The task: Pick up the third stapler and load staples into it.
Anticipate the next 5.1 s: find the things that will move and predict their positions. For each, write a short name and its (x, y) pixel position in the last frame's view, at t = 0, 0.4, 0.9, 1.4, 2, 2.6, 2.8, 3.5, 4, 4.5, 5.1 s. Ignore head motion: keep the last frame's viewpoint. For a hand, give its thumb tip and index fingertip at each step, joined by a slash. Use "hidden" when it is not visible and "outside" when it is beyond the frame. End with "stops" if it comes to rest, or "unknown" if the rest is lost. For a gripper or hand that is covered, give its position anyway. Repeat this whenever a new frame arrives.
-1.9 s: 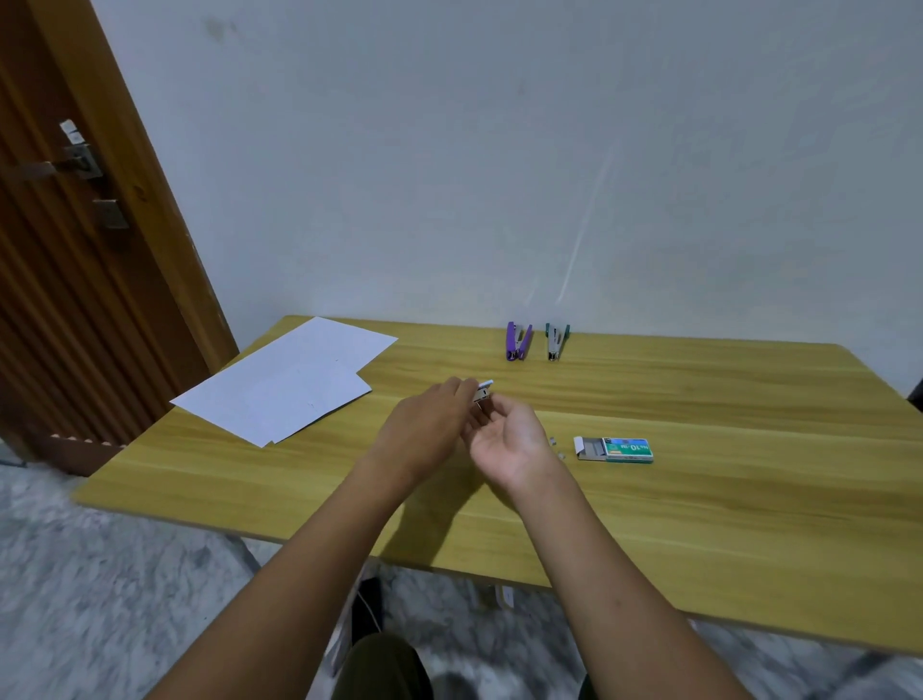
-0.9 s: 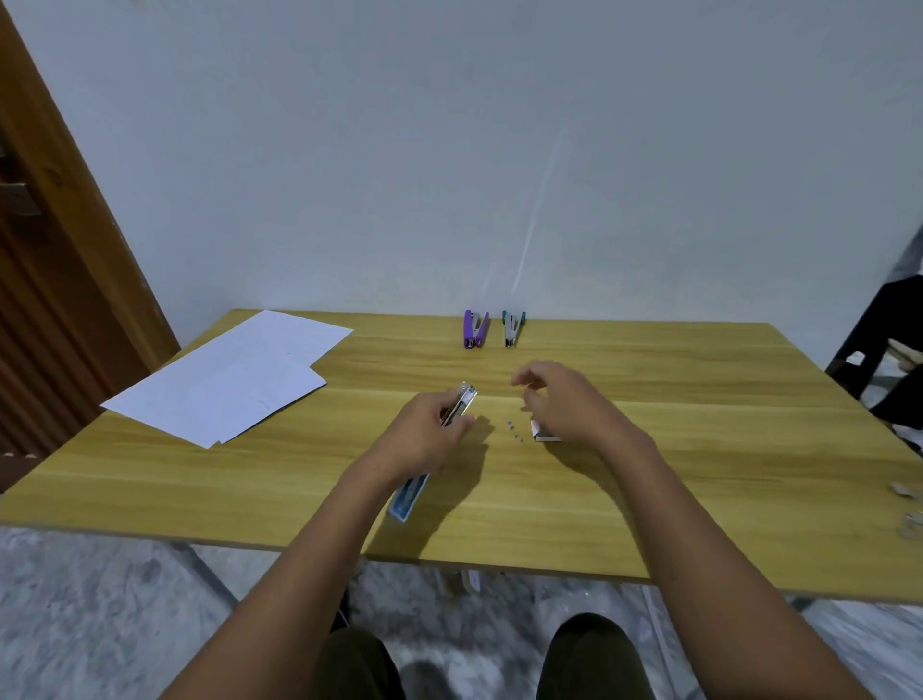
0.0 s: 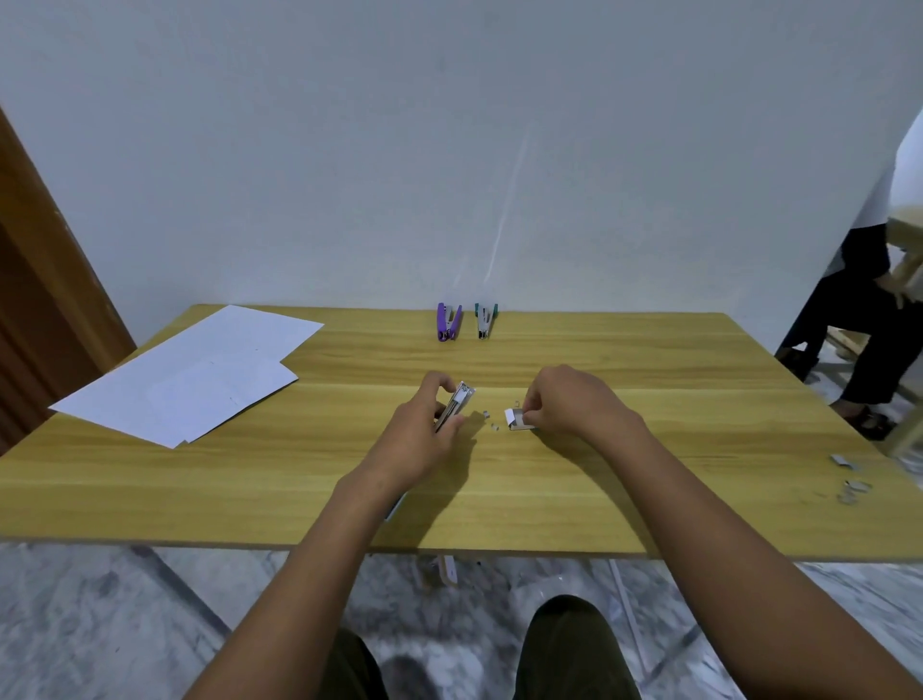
small strip of staples: hidden hidden hidden hidden (513, 398) (471, 390) (464, 398) (456, 417) stops
left hand: (462, 412)/(458, 393) (463, 416)/(459, 399) (464, 419)/(470, 403) (462, 419)/(465, 407) (461, 417)/(463, 407) (458, 431)/(450, 432) (462, 433)/(448, 438) stops
right hand: (527, 415)/(526, 418) (516, 419)/(540, 417) (533, 407)/(542, 422) (522, 410)/(520, 408) (516, 387)/(515, 391) (474, 390)/(469, 382) (468, 399)/(464, 394) (462, 408)/(453, 414) stops

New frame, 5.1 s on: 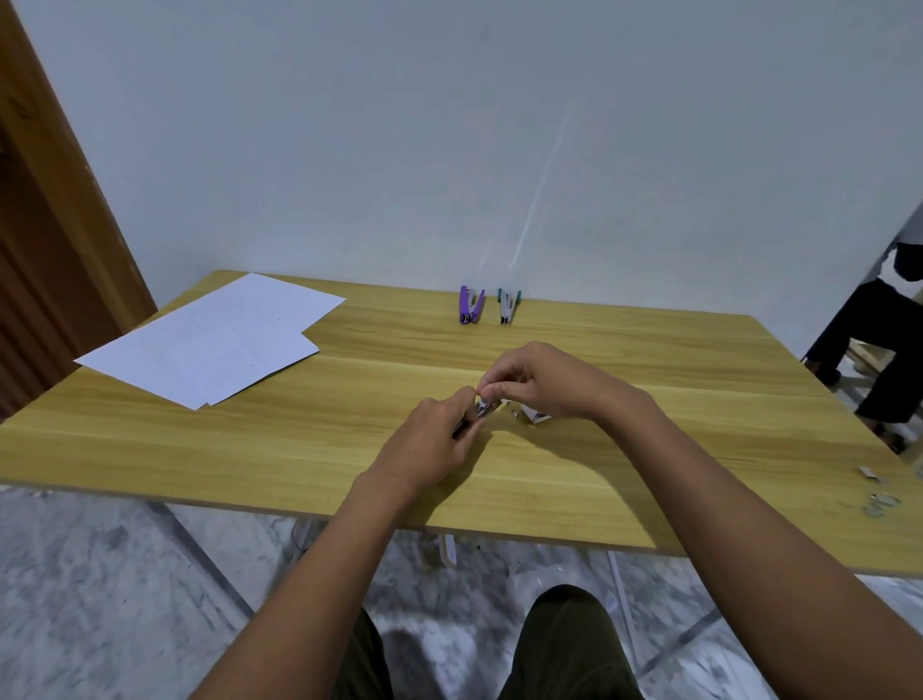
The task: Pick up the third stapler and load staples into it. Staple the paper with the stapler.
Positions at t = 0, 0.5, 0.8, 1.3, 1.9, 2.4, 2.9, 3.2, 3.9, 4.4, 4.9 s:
light blue stapler: (467, 421) (467, 422) (468, 422) (468, 423) (465, 424) (467, 422) (415, 412) (421, 373) (372, 355) (327, 333) (296, 330)
small folded white paper: (251, 362) (251, 362) (251, 362) (251, 362) (251, 362) (251, 362) (251, 362) (251, 362) (251, 362) (251, 362) (244, 344)
left hand: (484, 420)/(468, 423) (483, 421)/(468, 423) (483, 420)/(469, 424) (483, 421)/(469, 425) (487, 421)/(473, 430) (485, 417)/(465, 425) (431, 347)/(439, 357) (420, 318)/(429, 343) (331, 322)/(385, 349) (234, 379)/(214, 367) (240, 376)/(215, 367)
right hand: (484, 390)/(479, 395) (483, 393)/(478, 399) (482, 394)/(477, 401) (483, 392)/(478, 396) (478, 401)/(484, 400) (487, 414)/(484, 410) (443, 457)/(431, 413) (429, 415)/(423, 384) (372, 330)/(354, 342) (309, 339)/(319, 349) (277, 341)/(287, 340)

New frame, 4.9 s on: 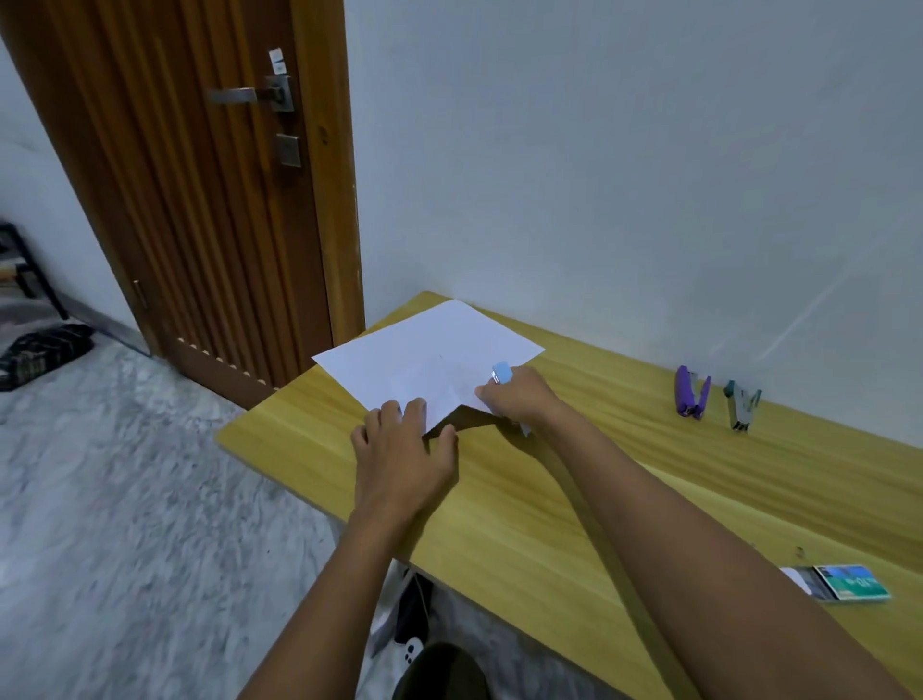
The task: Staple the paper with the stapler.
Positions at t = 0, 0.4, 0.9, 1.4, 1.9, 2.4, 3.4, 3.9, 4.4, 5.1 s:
light blue stapler: (506, 384) (492, 416) (570, 420) (591, 445) (579, 452) (586, 453) (575, 452) (593, 463) (634, 406) (638, 383)
small folded white paper: (456, 387) (451, 371) (524, 362) (548, 361) (579, 374) (593, 375) (586, 378) (472, 382) (476, 394) (479, 394)
left hand: (449, 421)/(424, 401) (468, 414)/(454, 387) (474, 400)/(459, 338) (508, 368)/(524, 406) (536, 373)/(547, 416) (590, 442)/(576, 436) (556, 411)/(573, 447) (451, 391)/(460, 422) (497, 418)/(468, 410) (498, 418)/(468, 414)
right hand: (484, 389)/(496, 393) (451, 389)/(458, 408) (547, 375)/(547, 385) (572, 382)/(567, 413) (581, 378)/(551, 423) (587, 379)/(539, 416) (575, 379)/(535, 416) (576, 447)/(586, 450) (639, 412)/(658, 390) (640, 399)/(647, 400)

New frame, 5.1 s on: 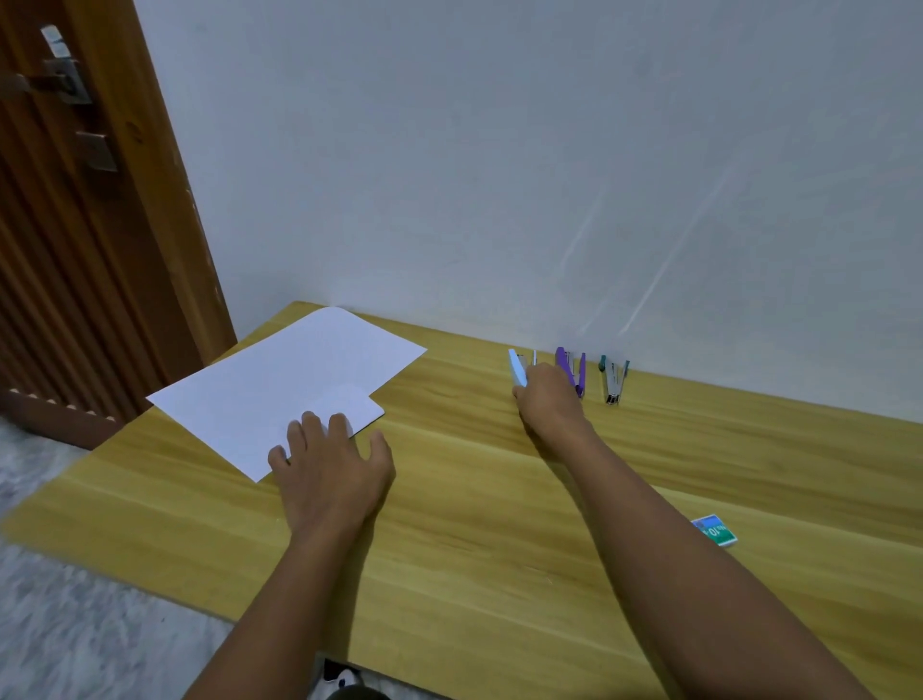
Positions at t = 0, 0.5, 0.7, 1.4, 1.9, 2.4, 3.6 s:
green and blue staple box: (711, 531) (711, 531) (711, 531) (714, 560) (703, 565) (693, 565) (763, 611)
small folded white paper: (343, 413) (342, 408) (350, 432) stops
left hand: (373, 433)/(344, 434) (371, 438)/(337, 426) (387, 434)/(370, 415) (662, 552)/(651, 522) (653, 546)/(643, 524) (642, 543)/(645, 523) (661, 573)/(688, 575)
right hand: (522, 387)/(530, 386) (525, 373)/(530, 364) (567, 400)/(557, 393) (708, 557)/(690, 523) (689, 563)/(675, 528) (669, 562)/(658, 522) (712, 588)/(703, 560)

